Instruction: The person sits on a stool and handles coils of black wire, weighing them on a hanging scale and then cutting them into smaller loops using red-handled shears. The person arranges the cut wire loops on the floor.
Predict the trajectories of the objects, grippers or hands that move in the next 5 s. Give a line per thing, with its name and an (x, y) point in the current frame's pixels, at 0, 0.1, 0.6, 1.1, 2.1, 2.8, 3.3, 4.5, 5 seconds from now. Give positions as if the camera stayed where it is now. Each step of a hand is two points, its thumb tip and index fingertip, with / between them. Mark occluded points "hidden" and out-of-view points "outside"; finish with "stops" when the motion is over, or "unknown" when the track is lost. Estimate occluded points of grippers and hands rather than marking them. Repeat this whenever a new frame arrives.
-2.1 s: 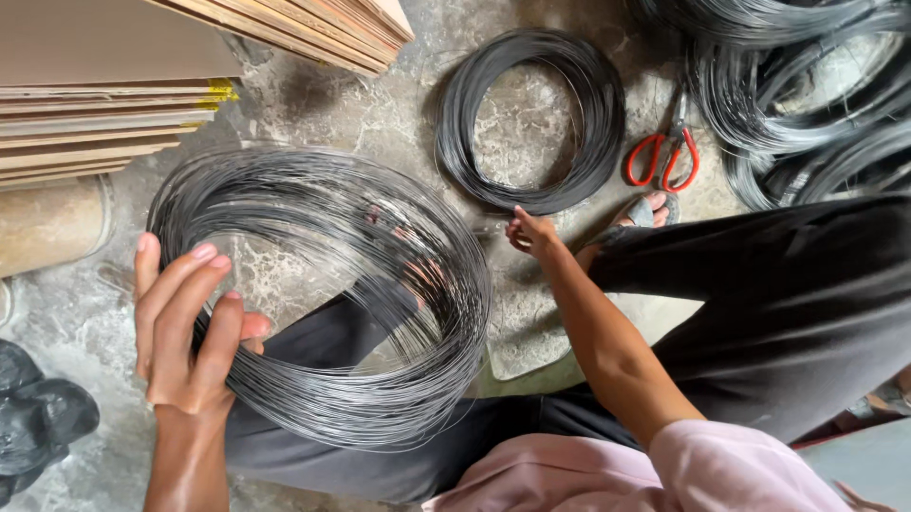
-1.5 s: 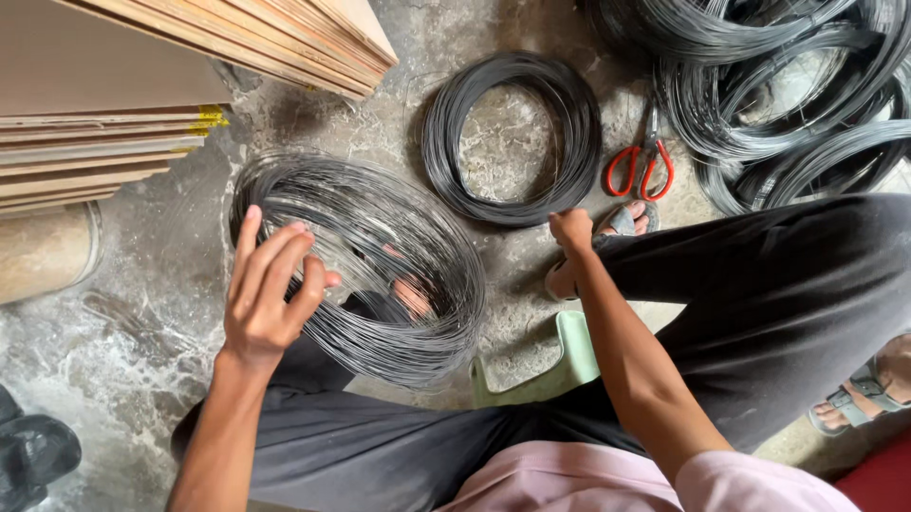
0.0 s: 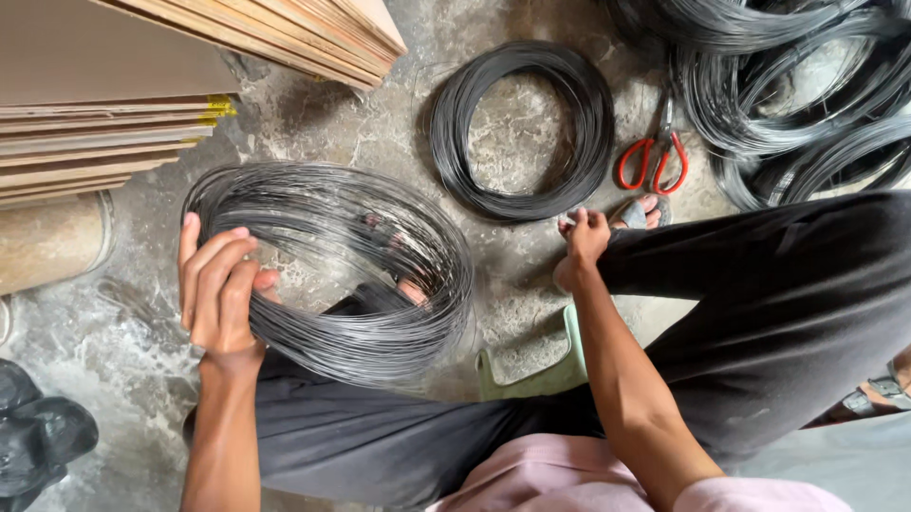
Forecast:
large loose coil of black wire: (327, 273) (327, 275) (327, 256) (343, 235) (358, 253) (399, 235) (354, 232) (385, 250) (402, 248)
left hand: (278, 269)/(263, 266) (274, 269)/(262, 268) (293, 240)/(274, 241) (314, 230)/(294, 227) (347, 247)/(323, 242) (388, 234)/(401, 210) (344, 234)/(341, 235) (377, 248)/(373, 247) (369, 258)/(374, 249)
right hand: (582, 207)/(580, 209) (589, 195)/(593, 198) (608, 147)/(607, 141) (591, 119)/(591, 115) (533, 153)/(530, 165) (393, 269)/(405, 259) (562, 123)/(598, 110) (510, 114)/(509, 110) (387, 268)/(369, 251)

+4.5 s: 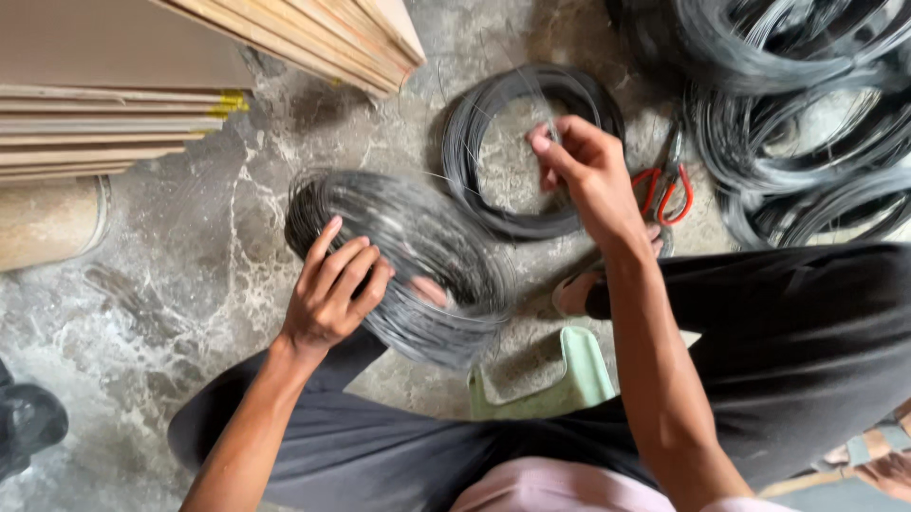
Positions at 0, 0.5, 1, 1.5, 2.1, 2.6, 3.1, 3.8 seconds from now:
large loose coil of black wire: (397, 266) (415, 266) (383, 277) (383, 277) (439, 239) (433, 238) (448, 242) (408, 264)
left hand: (390, 264)/(386, 263) (381, 273)/(387, 265) (361, 283)/(374, 281) (371, 280)/(374, 286) (418, 227)/(437, 210) (443, 241)/(455, 231) (445, 240)/(461, 227) (404, 261)/(413, 265)
right hand: (533, 140)/(532, 137) (399, 286)/(383, 266) (522, 196)/(558, 177) (591, 143)/(579, 138) (433, 268)/(413, 254) (563, 144)/(566, 137) (453, 269)/(443, 255) (573, 137)/(571, 128)

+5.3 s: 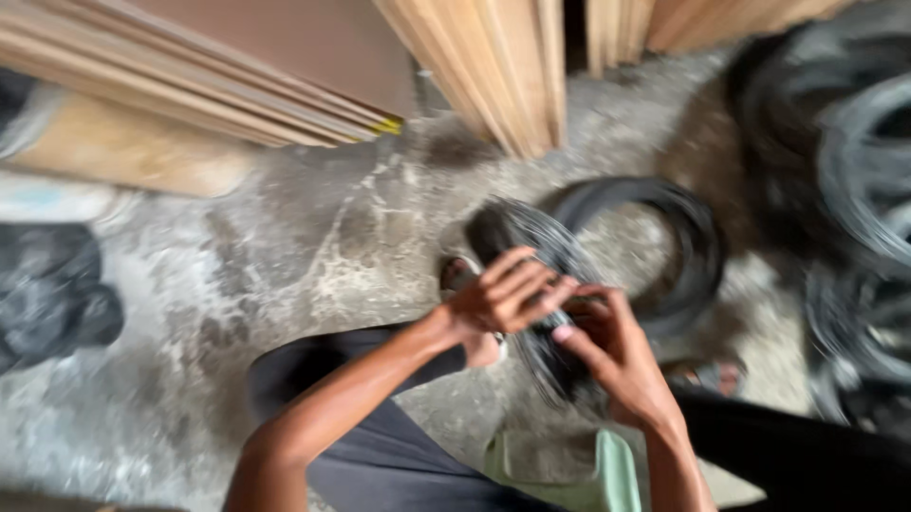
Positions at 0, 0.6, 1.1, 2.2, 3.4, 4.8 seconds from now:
large loose coil of black wire: (538, 296) (554, 284) (562, 302) (564, 305) (559, 309) (557, 309)
left hand: (550, 296)/(572, 283) (552, 279)/(556, 282) (563, 295)/(564, 293) (559, 300)/(562, 300) (553, 296)/(555, 299) (548, 299)/(548, 303)
right hand: (562, 335)/(574, 301) (678, 285)/(742, 276) (648, 257)/(633, 245) (632, 266)/(663, 257) (666, 288)/(710, 265) (647, 257)/(724, 235)

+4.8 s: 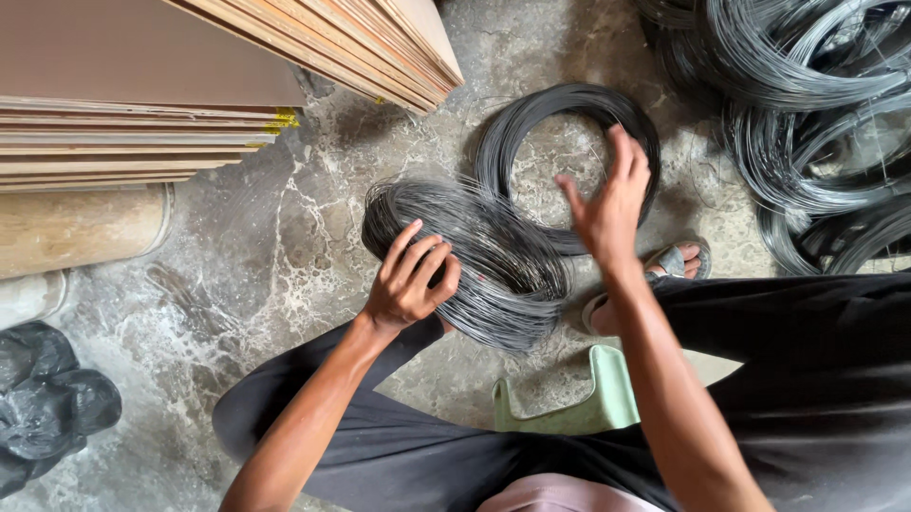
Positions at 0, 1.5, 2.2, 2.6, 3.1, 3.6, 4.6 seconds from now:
large loose coil of black wire: (465, 263) (473, 265) (466, 261) (466, 259) (445, 268) (441, 268) (465, 261)
right hand: (552, 177)/(616, 129) (561, 177)/(593, 155) (482, 288)/(461, 270) (555, 184)/(610, 134) (542, 196)/(526, 177) (496, 246)/(493, 219) (465, 296)/(456, 288)

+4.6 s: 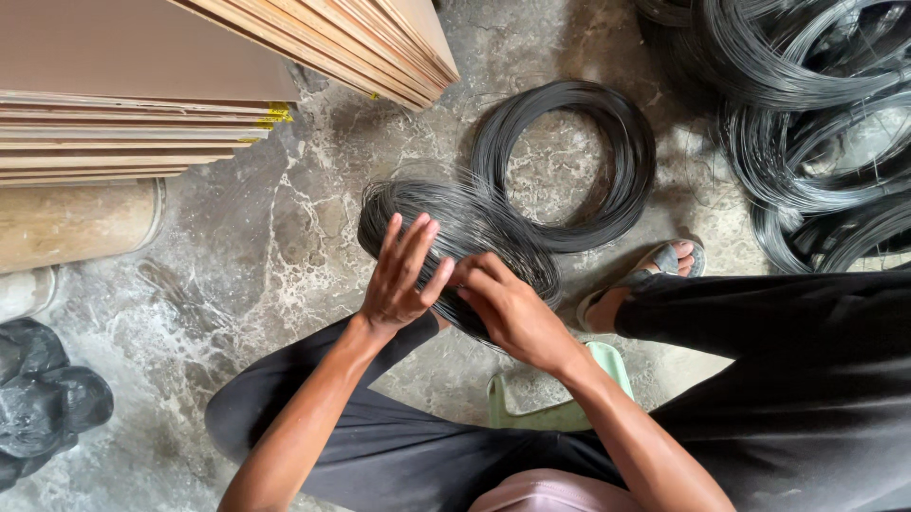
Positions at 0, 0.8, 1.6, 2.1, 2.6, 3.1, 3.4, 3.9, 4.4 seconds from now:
large loose coil of black wire: (458, 257) (460, 259) (465, 264) (455, 261) (466, 262) (473, 251) stops
left hand: (447, 265)/(450, 260) (447, 260)/(460, 256) (457, 262)/(458, 260) (455, 263)/(457, 261) (456, 265)/(459, 264) (473, 260)/(477, 257) (459, 258)/(471, 247) (464, 251)/(466, 244) (468, 247)/(478, 238)
right hand: (458, 293)/(449, 285) (536, 203)/(526, 182) (575, 177)/(646, 135) (503, 245)/(494, 231) (544, 192)/(571, 157) (537, 195)/(532, 182) (476, 262)/(463, 239) (540, 198)/(557, 175) (526, 201)/(515, 185)

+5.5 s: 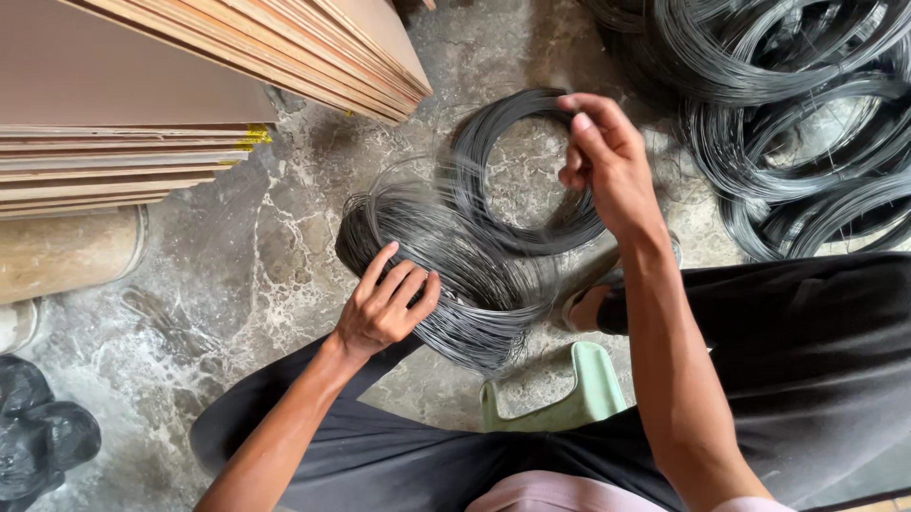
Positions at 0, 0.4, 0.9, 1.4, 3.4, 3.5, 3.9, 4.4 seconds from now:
left hand: (431, 279)/(433, 279) (425, 280)/(433, 282) (427, 280)/(433, 279) (436, 262)/(422, 261) unknown
right hand: (581, 119)/(565, 99) (624, 120)/(617, 105) (512, 169)/(504, 161) (418, 349)/(425, 266) unknown

